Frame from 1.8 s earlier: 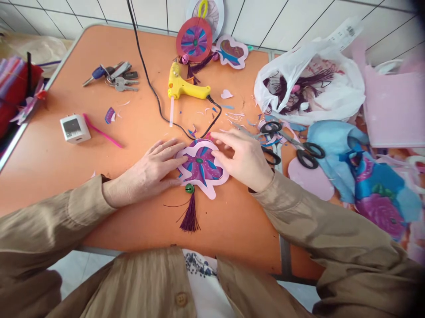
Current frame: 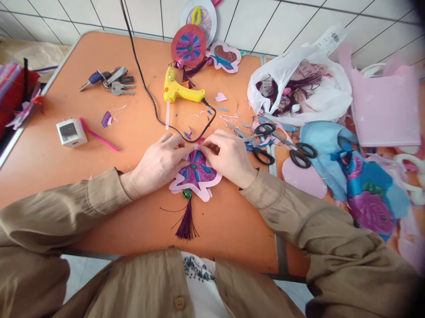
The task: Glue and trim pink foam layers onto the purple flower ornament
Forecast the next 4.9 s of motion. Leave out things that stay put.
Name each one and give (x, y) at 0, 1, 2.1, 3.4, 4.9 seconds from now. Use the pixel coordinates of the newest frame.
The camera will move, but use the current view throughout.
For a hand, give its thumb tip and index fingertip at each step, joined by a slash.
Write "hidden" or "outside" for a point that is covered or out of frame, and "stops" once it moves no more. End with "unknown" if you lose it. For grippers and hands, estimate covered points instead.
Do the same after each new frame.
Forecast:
left hand: (189, 158)/(198, 147) (186, 158)/(190, 157) (179, 171)/(191, 153) (183, 183)/(197, 156) (191, 179)/(188, 188)
right hand: (200, 146)/(203, 152) (205, 165)/(208, 156) (212, 152)/(206, 153) (217, 159)/(218, 162) (210, 187)/(210, 189)

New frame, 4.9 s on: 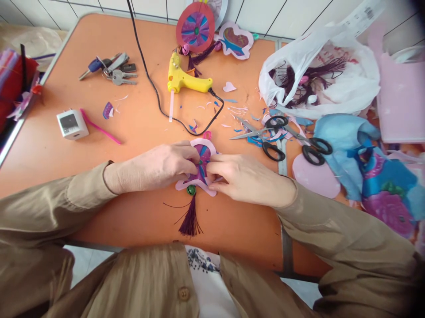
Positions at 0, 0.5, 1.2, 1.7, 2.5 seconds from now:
left hand: (196, 175)/(193, 183) (194, 180)/(211, 194) stops

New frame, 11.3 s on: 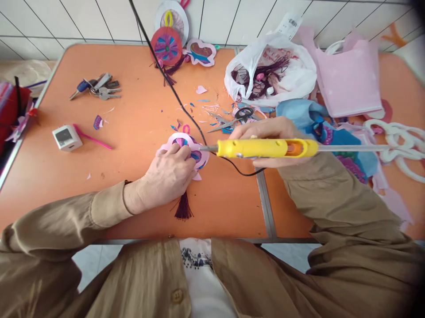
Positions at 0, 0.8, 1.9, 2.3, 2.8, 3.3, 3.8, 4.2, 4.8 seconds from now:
yellow hot glue gun: (266, 148) (228, 173) (229, 176) (230, 175) (234, 177) (230, 174) (248, 168) (258, 154) (256, 154)
right hand: (246, 165)/(239, 158) (238, 169)/(237, 175) (227, 180)/(247, 174) (233, 169)/(246, 173) (237, 172)/(253, 175) (233, 167)/(249, 171) (239, 182)/(260, 170) (244, 170)/(270, 158) (245, 171)/(266, 160)

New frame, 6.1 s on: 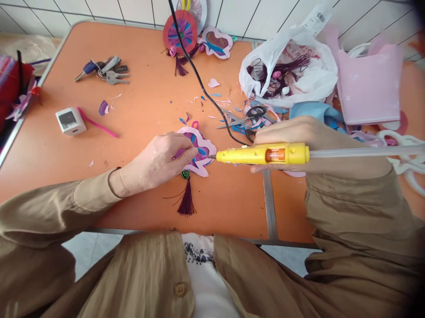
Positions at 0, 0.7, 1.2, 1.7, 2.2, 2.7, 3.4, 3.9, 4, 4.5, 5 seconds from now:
yellow hot glue gun: (262, 155) (233, 166) (230, 165) (231, 168) (224, 172) (226, 175) (227, 173) (228, 173) (226, 174) (224, 177) (234, 172)
left hand: (195, 149)/(189, 163) (177, 173)/(178, 175) (178, 164)/(178, 170) (175, 153)/(174, 163) stops
right hand: (250, 170)/(275, 160) (226, 178)/(245, 168) (222, 177)/(240, 168) (223, 181)/(240, 171) (216, 176)/(237, 173) (223, 172)/(241, 172) (228, 168)/(246, 173) (227, 168)/(247, 173) (225, 168)/(246, 174) (223, 170)/(246, 175) (227, 167)/(250, 173)

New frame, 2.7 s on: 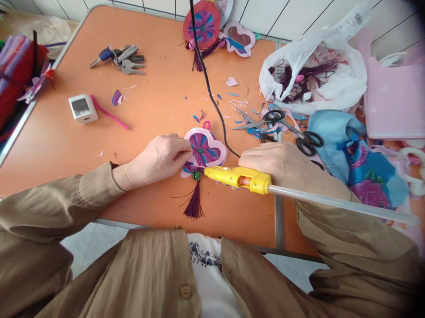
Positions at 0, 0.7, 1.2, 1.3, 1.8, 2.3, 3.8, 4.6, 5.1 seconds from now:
yellow hot glue gun: (239, 178) (240, 177) (242, 177) (240, 178) (238, 181) (249, 177) (219, 184) stops
right hand: (236, 175)/(255, 178) (243, 172)/(261, 178) (242, 171)/(263, 180) (240, 172)/(262, 179) (238, 173)/(262, 181) (243, 171)/(266, 179) (222, 181)/(240, 186) (223, 179)/(241, 187) (221, 182)/(241, 187)

